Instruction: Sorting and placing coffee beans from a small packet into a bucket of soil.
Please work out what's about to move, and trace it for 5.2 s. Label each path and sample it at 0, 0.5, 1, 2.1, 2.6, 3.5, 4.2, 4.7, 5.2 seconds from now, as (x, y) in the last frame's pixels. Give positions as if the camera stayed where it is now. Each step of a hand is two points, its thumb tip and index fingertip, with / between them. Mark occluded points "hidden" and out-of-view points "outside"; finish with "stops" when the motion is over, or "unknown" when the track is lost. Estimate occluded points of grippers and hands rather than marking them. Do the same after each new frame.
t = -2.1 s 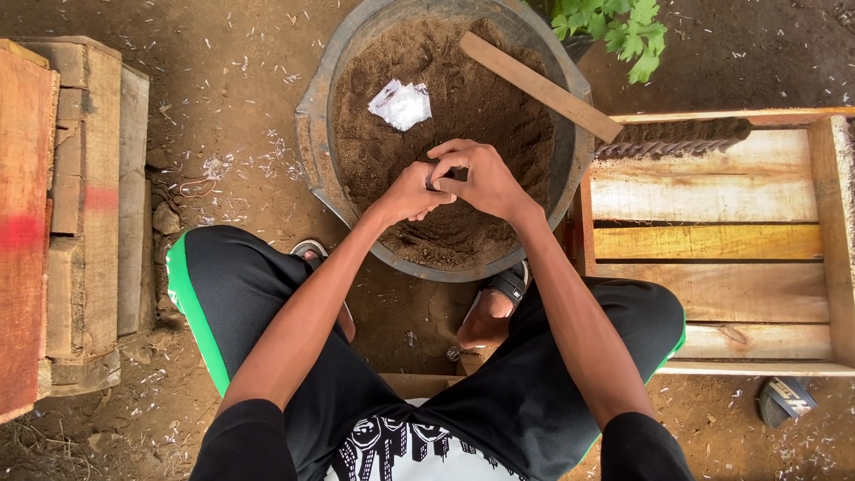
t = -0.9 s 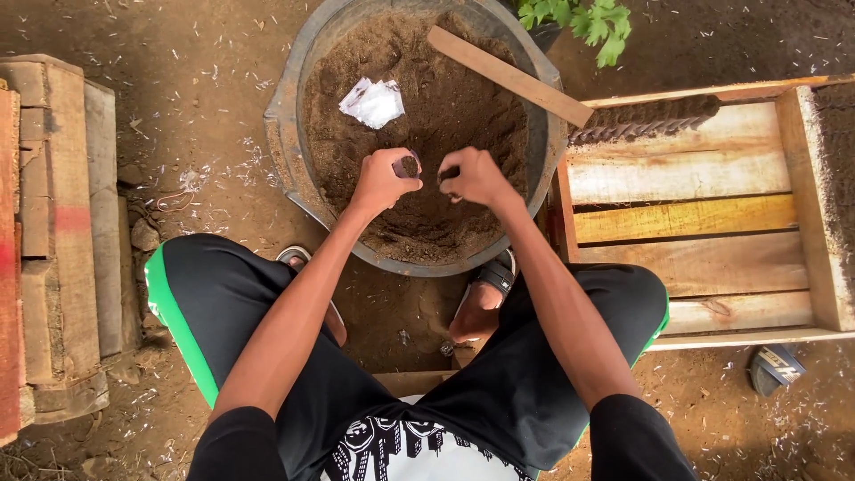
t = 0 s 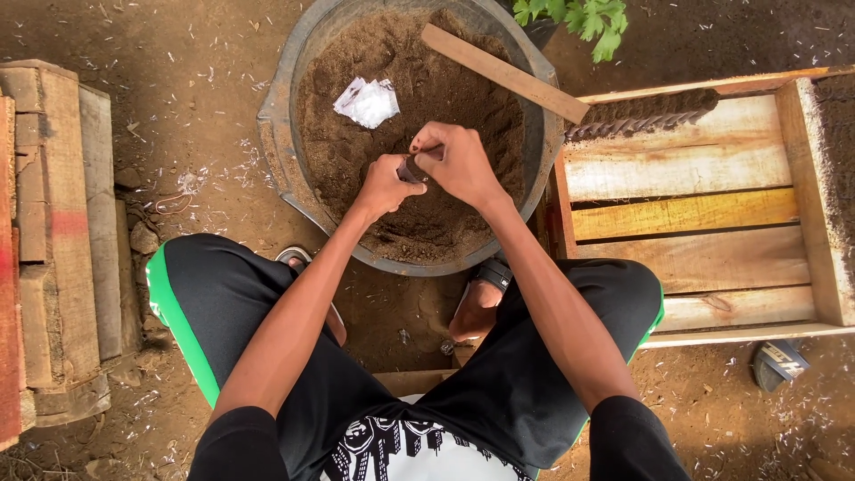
small clear plastic seedling bag: (412, 170) (388, 147) (394, 161) (397, 160) (400, 173) (412, 182) (428, 155) (428, 153) (621, 101)
left hand: (425, 180)/(418, 183) (417, 157)/(413, 148) (404, 175)/(406, 166) (406, 178)/(411, 163) (408, 189)/(398, 163) (406, 203)/(422, 157) (405, 159)/(416, 157) (412, 151)/(420, 149) (408, 143)/(412, 142)
right hand: (421, 158)/(413, 150) (393, 207)/(408, 183) (416, 220)/(414, 199) (413, 216)/(417, 192) (412, 170)/(406, 150) (409, 202)/(403, 176) (420, 172)/(421, 154) (425, 169)/(425, 153) (615, 116)/(618, 113)

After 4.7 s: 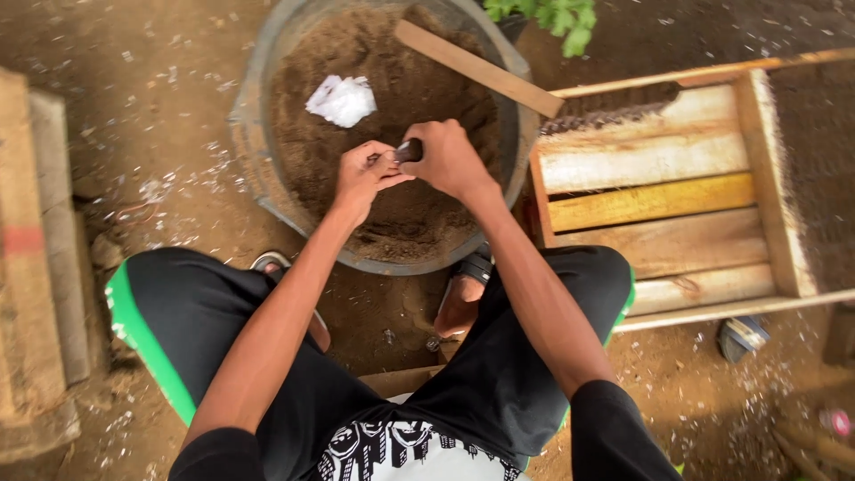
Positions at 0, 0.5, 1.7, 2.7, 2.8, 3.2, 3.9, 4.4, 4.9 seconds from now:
small clear plastic seedling bag: (407, 151) (601, 91) (687, 95) stops
small clear plastic seedling bag: hidden hidden hidden hidden (355, 99) (369, 82) (389, 112) (400, 122) (397, 122)
left hand: (392, 150)/(400, 147) (388, 142)/(392, 140) (393, 139)/(393, 138) (297, 113)/(297, 104) (292, 113)/(292, 103) (293, 114)/(293, 103) (380, 116)/(382, 122) (402, 122)/(389, 122) (392, 135)/(391, 148)
right hand: (407, 168)/(406, 152) (589, 109)/(592, 107) (692, 111)/(690, 99) (370, 105)/(381, 90) (362, 104)/(373, 90) (385, 85)/(383, 85) (389, 129)/(392, 130) (384, 127)/(403, 143) (405, 137)/(416, 143)

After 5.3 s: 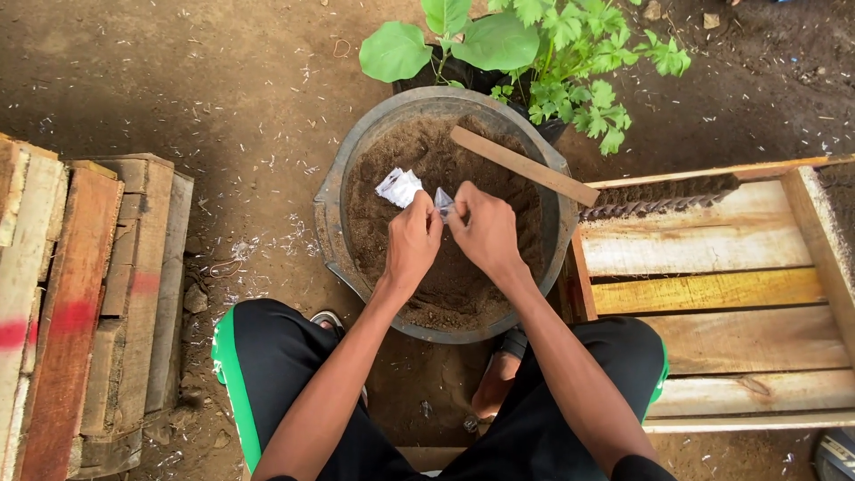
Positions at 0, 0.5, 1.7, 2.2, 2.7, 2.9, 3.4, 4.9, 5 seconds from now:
small clear plastic seedling bag: (444, 202) (443, 216) (426, 226) (439, 248) (444, 248) (445, 247) (441, 246) (438, 241) (436, 240)
left hand: (435, 209)/(430, 221) (439, 213)/(438, 224) (418, 220)/(417, 226) (429, 240)/(430, 244) (436, 243)/(437, 245) (435, 236)/(435, 241) (434, 233)/(438, 238) (451, 250)/(445, 250) (450, 249)/(443, 250)
right hand: (459, 213)/(466, 217) (456, 218)/(464, 221) (421, 283)/(432, 262) (450, 248)/(447, 242) (454, 230)/(450, 224) (455, 234)/(451, 227) (445, 256)/(445, 240) (434, 246)/(439, 238) (433, 246)/(438, 237)

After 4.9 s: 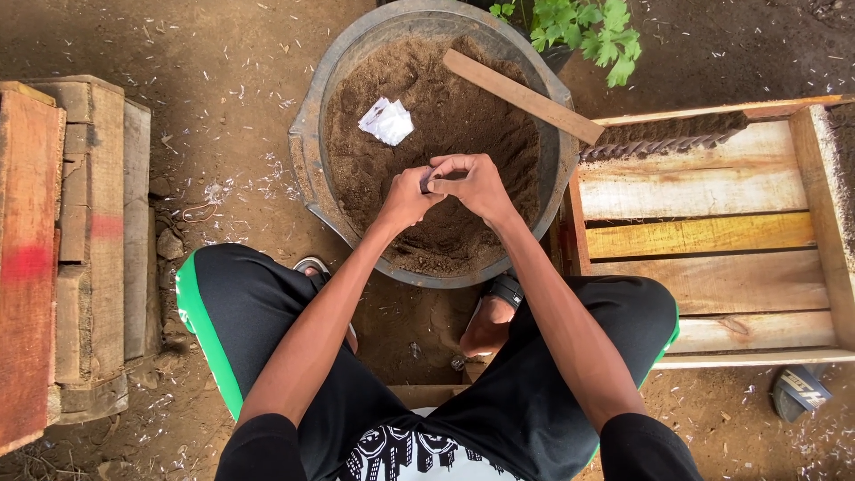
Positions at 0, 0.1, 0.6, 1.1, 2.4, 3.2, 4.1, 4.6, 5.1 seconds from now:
small clear plastic seedling bag: (429, 183) (428, 182) (406, 164) (409, 170) (413, 172) (424, 190) (418, 168) (413, 175) (425, 189)
left hand: (443, 193)/(437, 193) (442, 191)/(435, 193) (434, 182)/(431, 169) (431, 187)/(426, 183) (437, 182)/(435, 168) (430, 201)/(427, 178) (431, 185)/(432, 161) (422, 182)/(424, 179) (432, 200)/(436, 177)
right hand: (425, 188)/(430, 180) (425, 188)/(429, 178) (425, 199)/(428, 181) (430, 230)/(430, 213) (407, 214)/(417, 197) (441, 189)/(440, 181) (446, 177)/(439, 169) (420, 231)/(430, 212) (447, 181)/(439, 171)

